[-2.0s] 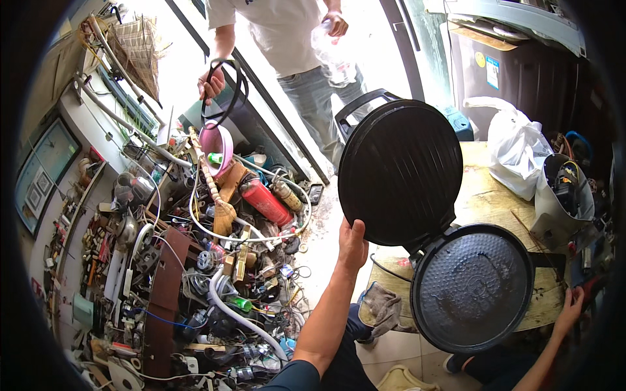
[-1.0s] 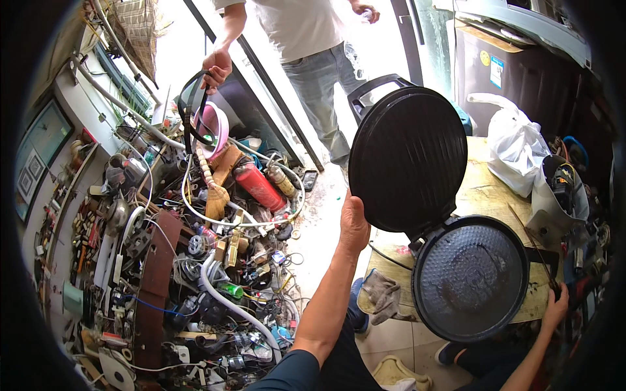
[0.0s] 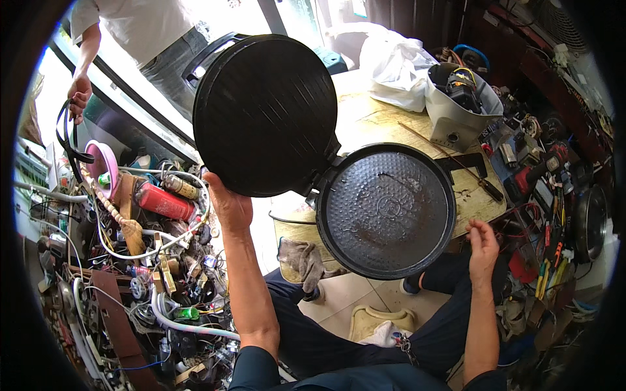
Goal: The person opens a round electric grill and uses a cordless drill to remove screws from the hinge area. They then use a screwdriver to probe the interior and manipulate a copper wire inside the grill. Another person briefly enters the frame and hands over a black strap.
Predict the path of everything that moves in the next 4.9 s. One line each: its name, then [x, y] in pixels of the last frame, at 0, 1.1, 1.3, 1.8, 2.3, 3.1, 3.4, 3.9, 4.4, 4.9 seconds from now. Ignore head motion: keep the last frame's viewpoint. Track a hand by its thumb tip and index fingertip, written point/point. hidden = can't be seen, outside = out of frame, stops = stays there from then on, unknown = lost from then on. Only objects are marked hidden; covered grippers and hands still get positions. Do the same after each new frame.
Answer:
round black electric grill: [323, 176] [392, 208] [394, 208] [387, 209] stops
black looped strap: [70, 139] [70, 139] [70, 139] [70, 139] [70, 139] [159, 326] [170, 361] [187, 366] [188, 328] [215, 316]
left hand: [203, 177]/[224, 148] [365, 275]/[383, 250] [366, 277]/[384, 254] [315, 256]/[309, 254] [89, 161]/[69, 166] [122, 319]/[127, 308] [157, 369]/[161, 358] [140, 365]/[147, 356] [137, 353]/[142, 349] [160, 347]/[165, 345]
right hand: [476, 228]/[475, 221] [486, 241]/[483, 232] [485, 240]/[481, 233] [491, 234]/[483, 230] [510, 239]/[498, 231] [237, 367]/[230, 354] [207, 383]/[198, 368] [208, 325]/[207, 329] [270, 229]/[271, 222] [289, 235]/[276, 220]

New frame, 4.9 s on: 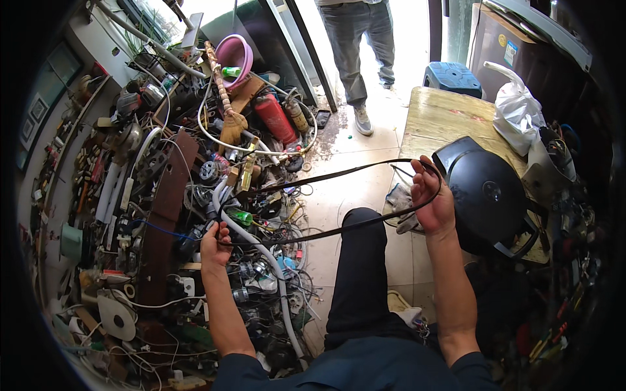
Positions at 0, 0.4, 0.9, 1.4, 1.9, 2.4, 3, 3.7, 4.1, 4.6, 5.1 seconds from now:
black looped strap: [331, 203] [320, 208] [307, 211] [302, 210] [300, 215] [297, 223] [308, 225] [302, 218] [280, 223] [266, 229] [283, 228]
left hand: [213, 221]/[220, 221] [218, 230]/[225, 229] [200, 240]/[213, 258] [186, 248]/[203, 264] [179, 253]/[197, 269] [187, 250]/[199, 263] [193, 248]/[200, 256] [195, 248]/[204, 266] [185, 256]/[193, 256] [185, 254]/[181, 241] [195, 257]/[195, 248]
right hand: [430, 171]/[424, 158] [437, 164]/[431, 158] [433, 152]/[432, 145] [429, 145]/[426, 138] [414, 158]/[413, 150] [404, 178]/[403, 174] [403, 177]/[410, 176] [410, 166]/[411, 166] [401, 172]/[401, 173] [392, 183]/[388, 188] [387, 181]/[385, 189]

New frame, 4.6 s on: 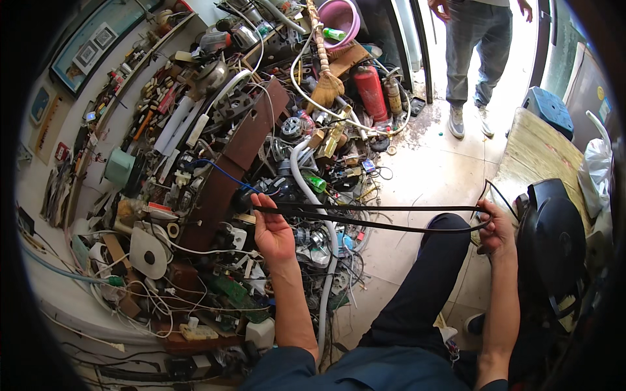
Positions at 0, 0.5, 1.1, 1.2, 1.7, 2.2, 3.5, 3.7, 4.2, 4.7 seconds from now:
black looped strap: [372, 215] [384, 217] [379, 206] [378, 206] [411, 189] [463, 161] [482, 75] [463, 47] [467, 68] [467, 68]
left hand: [255, 213]/[253, 197] [261, 216]/[263, 206] [271, 211]/[270, 199] [283, 210]/[275, 198] [366, 201]/[340, 168] [385, 166]/[376, 127] [449, 112]/[452, 113] [447, 115]/[442, 105] [475, 176]/[476, 171] [544, 301]/[550, 298]
right hand: [487, 201]/[482, 204] [482, 197]/[477, 204] [478, 195]/[478, 200] [478, 194]/[478, 198] [476, 185]/[474, 183] [515, 169]/[512, 166] [509, 158]/[513, 138] [601, 147]/[606, 129] [580, 322]/[579, 321] [572, 328]/[572, 325]

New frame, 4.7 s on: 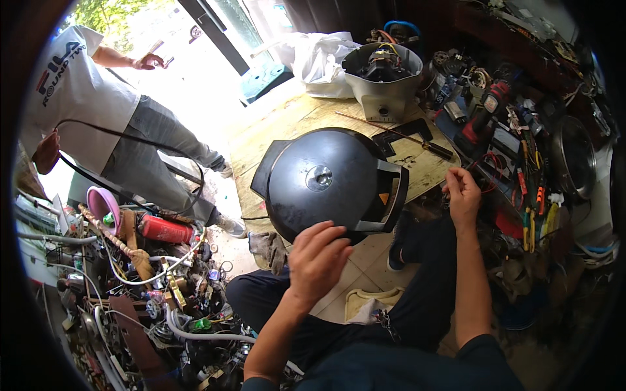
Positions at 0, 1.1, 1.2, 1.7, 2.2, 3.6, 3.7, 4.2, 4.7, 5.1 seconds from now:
round black electric grill: [326, 186] [326, 186] [326, 186] [326, 186] [326, 186] [269, 171] [273, 168] [279, 169] [271, 176] [273, 174]
long screwdriver with black and yellow handle: [403, 136] [403, 136] [403, 136] [403, 136] [403, 136] [403, 136] [403, 136] [411, 135] [407, 128] [387, 135]
left hand: [346, 247]/[344, 241] outside outside [313, 334]/[305, 323] [303, 230]/[297, 219] [197, 191]/[198, 163] [193, 188]/[196, 165] [171, 184]/[180, 168] [162, 189]/[172, 170] [161, 197]/[172, 174]
right hand: [451, 173]/[449, 171] [448, 175]/[447, 171] [450, 178]/[449, 174] [436, 203]/[433, 196] [412, 202]/[405, 195] [229, 62]/[238, 61] [326, 82]/[330, 78] [448, 163]/[451, 147] [450, 136]/[447, 125] [440, 152]/[438, 130]

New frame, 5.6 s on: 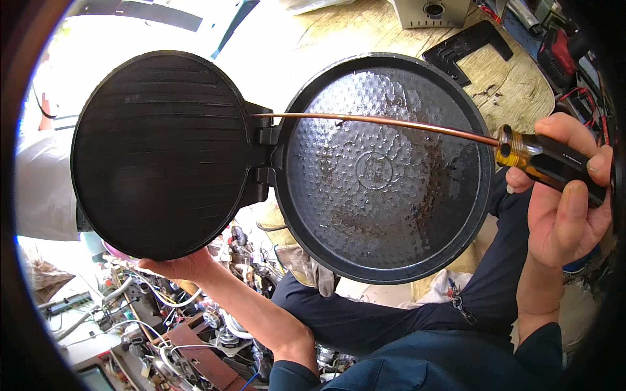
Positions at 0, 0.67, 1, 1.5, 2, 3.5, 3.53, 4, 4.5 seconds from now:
long screwdriver with black and yellow handle: [450, 132] [442, 122] [442, 111] [444, 113] [417, 106] [398, 88] [398, 88] [430, 78] [427, 83]
left hand: [140, 266]/[133, 227] [142, 266]/[137, 227] [141, 265]/[138, 227] [142, 266]/[137, 228] [153, 257]/[147, 214] unknown
right hand: [570, 182]/[586, 154] [561, 170]/[574, 139] [562, 163]/[574, 132] [563, 156]/[573, 121] [587, 149]/[546, 105] [542, 162]/[572, 118] [545, 159]/[571, 113] [575, 172]/[579, 75] [567, 127]/[578, 100]

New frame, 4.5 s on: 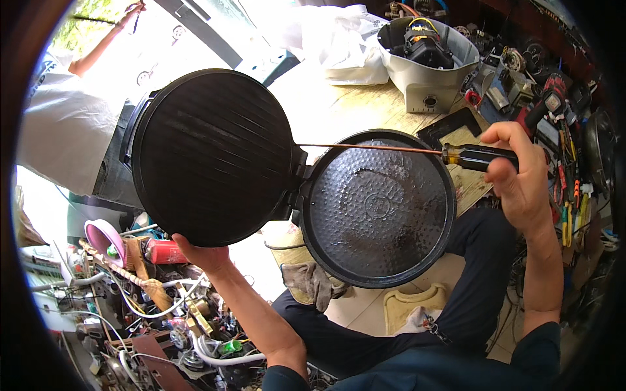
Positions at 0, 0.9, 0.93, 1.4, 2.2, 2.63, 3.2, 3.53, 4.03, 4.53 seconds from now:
long screwdriver with black and yellow handle: [419, 151] [430, 157] [432, 159] [437, 162] [434, 160] [432, 165] [434, 159] [436, 162] [432, 162] [428, 159]
right hand: [479, 163]/[490, 151] [473, 187]/[489, 151] [472, 191]/[490, 153] [470, 195]/[492, 136] [469, 209]/[490, 148] [471, 197]/[488, 170] [470, 204]/[490, 150] [492, 204]/[490, 160] [474, 203]/[494, 151] [479, 185]/[497, 146]

